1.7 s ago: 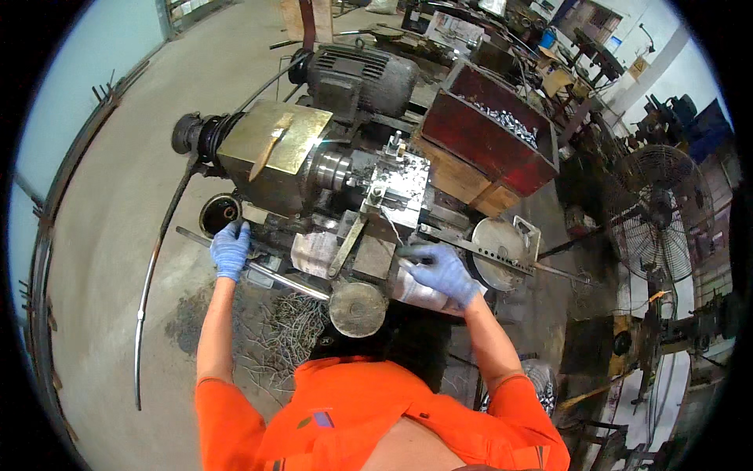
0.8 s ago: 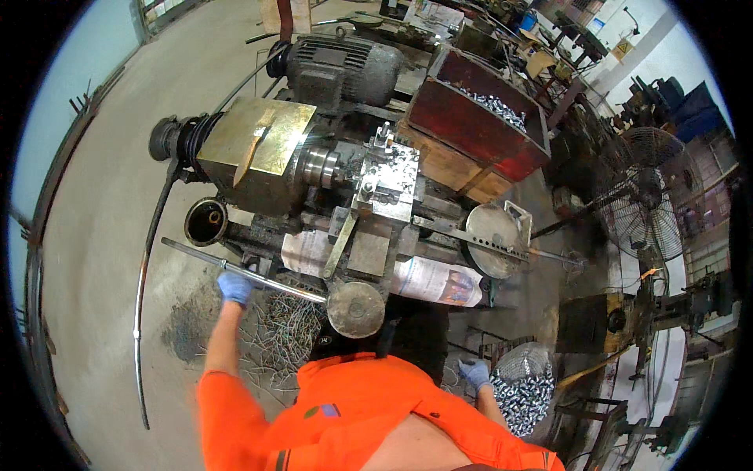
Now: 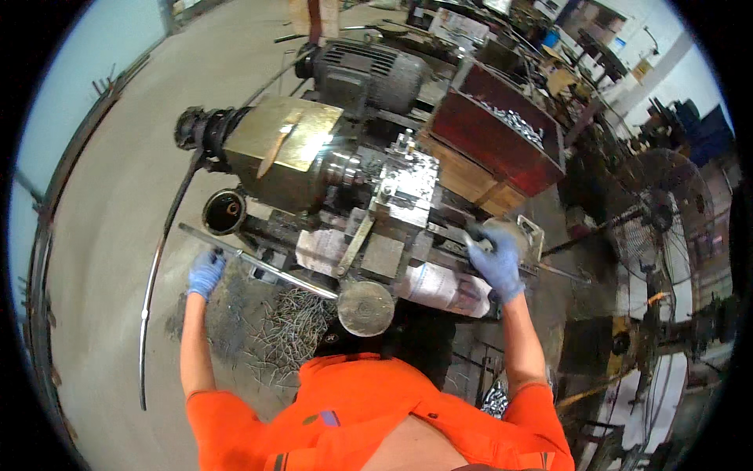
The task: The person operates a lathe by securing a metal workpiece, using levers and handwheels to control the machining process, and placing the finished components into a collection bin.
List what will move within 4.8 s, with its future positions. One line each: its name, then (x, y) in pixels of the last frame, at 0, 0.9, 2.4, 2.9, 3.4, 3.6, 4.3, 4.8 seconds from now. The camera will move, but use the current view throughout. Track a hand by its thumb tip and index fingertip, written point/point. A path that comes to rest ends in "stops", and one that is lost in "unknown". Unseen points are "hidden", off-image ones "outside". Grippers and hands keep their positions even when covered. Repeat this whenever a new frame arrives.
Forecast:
wooden-handled brush: (279, 142) (279, 142) (347, 205) (289, 133) (288, 146) stops
long chuck clamping lever: (153, 271) (187, 272) (182, 283) stops
small metal workpiece: (364, 174) hidden (486, 316) (492, 332) hidden hidden hidden hidden
left hand: (225, 257)/(221, 251) (192, 284)/(185, 299) (354, 208)/(351, 200) (280, 162)/(272, 147) (264, 194)/(254, 184) (269, 197)/(258, 187) (266, 215)/(263, 203) (387, 259)/(379, 251)
right hand: (466, 241)/(471, 233) (344, 185)/(367, 178) (476, 312)/(481, 308) (490, 330)/(496, 332) (508, 385)/(508, 394) (522, 390)/(526, 397) (541, 374)/(540, 373) (408, 312)/(407, 273)

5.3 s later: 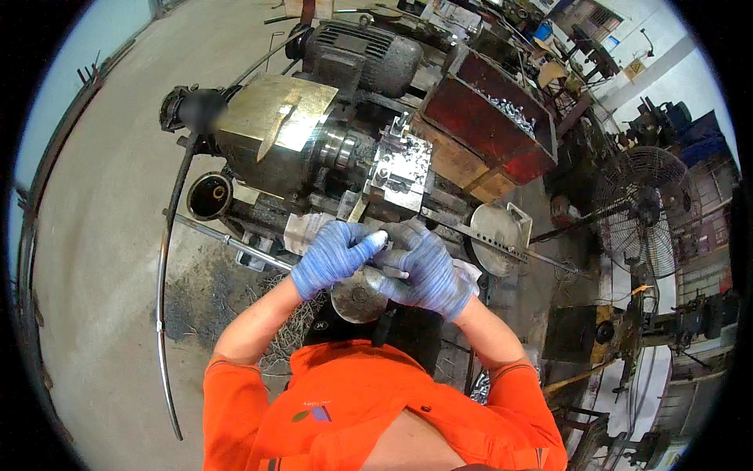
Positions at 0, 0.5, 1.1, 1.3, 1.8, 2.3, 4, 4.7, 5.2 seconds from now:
long chuck clamping lever: (161, 283) (161, 283) (163, 268) (162, 274) (165, 286) (123, 251) (136, 269) stops
steel carriage feed lever: (557, 264) (557, 264) (557, 264) (557, 264) (557, 264) (557, 264) (526, 323) stops
lathe carriage with tool block: (400, 167) (400, 167) (400, 167) (400, 167) (400, 167) (400, 167) (383, 166) stops
small metal workpiece: (387, 245) (363, 163) hidden hidden hidden hidden (359, 158) stops
left hand: (381, 238)/(375, 246) (209, 217)/(203, 202) (173, 272)/(160, 268) (170, 279)/(158, 274) (166, 306)/(159, 313) (122, 266)/(116, 259) (229, 205)/(224, 203) stops
right hand: (375, 283)/(372, 252) (355, 196)/(367, 181) (346, 180)/(364, 172) (344, 179)/(360, 170) (336, 178)/(358, 165) (344, 176)/(365, 173) (533, 364)/(540, 368) (528, 378)/(536, 380) (525, 376)/(536, 377)

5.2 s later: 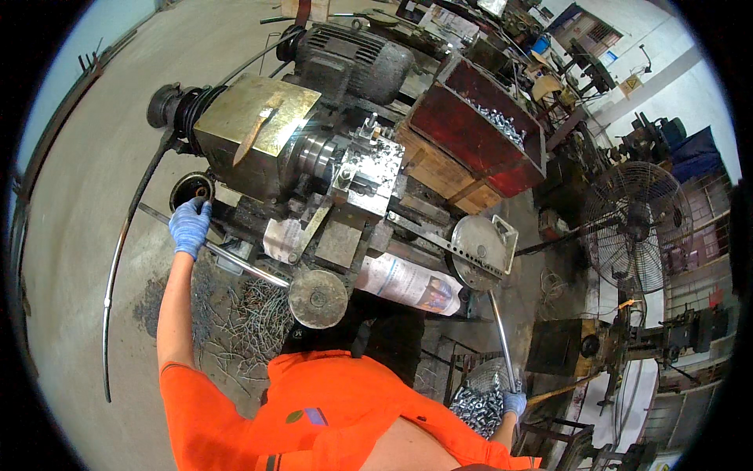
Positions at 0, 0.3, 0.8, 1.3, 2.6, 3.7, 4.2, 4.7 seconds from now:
steel carriage feed lever: (502, 339) (502, 339) (501, 342) (497, 350) stops
chrome cross-slide lever with round hub: (233, 258) (233, 259) (230, 258) (220, 256) stops
right hand: (505, 390)/(516, 392) (506, 392)/(515, 396) (505, 395)/(515, 398) (501, 398)/(510, 401) (498, 400)/(505, 404) (495, 401)/(502, 408) (495, 403)/(500, 410) (491, 388)/(499, 391)

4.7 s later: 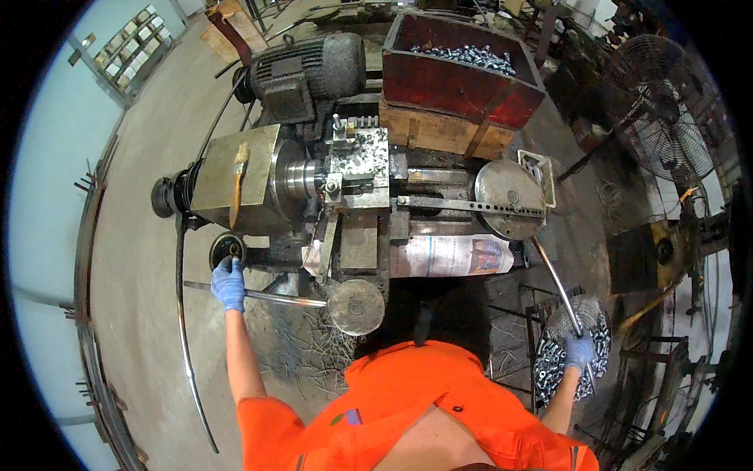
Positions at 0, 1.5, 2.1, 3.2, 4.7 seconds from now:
long chuck clamping lever: (182, 330) (182, 330) (182, 330) (202, 325) (192, 351)
steel carriage feed lever: (566, 298) (585, 208) stops
left hand: (235, 260)/(231, 259) (266, 297)/(260, 296) (282, 293)/(277, 293) (211, 322)/(209, 336) (228, 213)/(203, 198)
right hand: (570, 334)/(580, 334) (550, 263)/(557, 260) (535, 262)/(540, 261) (303, 199)/(326, 183) (427, 205)/(431, 187)

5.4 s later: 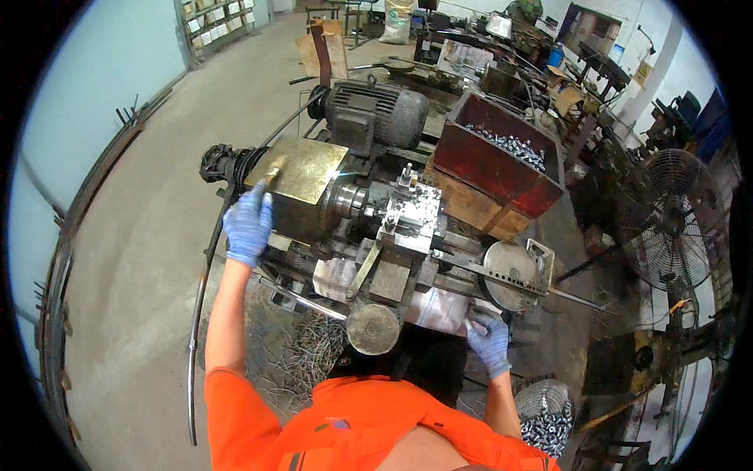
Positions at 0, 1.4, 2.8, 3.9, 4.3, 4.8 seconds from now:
wooden-handled brush: (266, 181) (360, 229) (294, 178) stops
small metal workpiece: (474, 325) (487, 338) hidden hidden hidden hidden
left hand: (269, 196)/(264, 183) (364, 238)/(363, 230) (322, 268)/(315, 268) (328, 265)/(314, 259) (326, 260)/(316, 255) (322, 268)/(313, 259)
right hand: (467, 324)/(472, 317) (477, 336)/(481, 331) (527, 404)/(533, 415) (509, 413)/(515, 418) (509, 413)/(515, 415) (519, 413)/(524, 418)

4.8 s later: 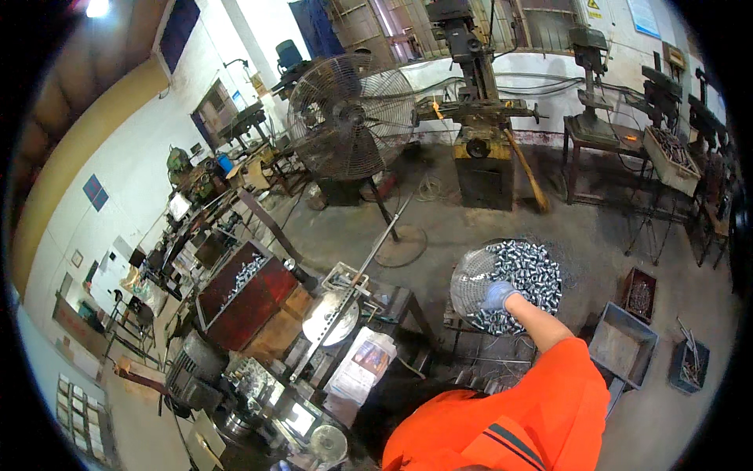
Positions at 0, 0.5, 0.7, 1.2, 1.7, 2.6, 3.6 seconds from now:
small metal workpiece: hidden (331, 387) (310, 399) (313, 411) (316, 409) (257, 403) hidden
left hand: (282, 459)/(280, 462) (282, 418)/(294, 421) (289, 408)/(299, 409) (282, 415)/(293, 412) (287, 411)/(300, 413) outside outside
right hand: (478, 307)/(489, 298) (333, 399)/(331, 390) (309, 419)/(304, 411) (307, 425)/(296, 420) (306, 432)/(297, 423) (259, 423)/(260, 408) (257, 427)/(255, 411)

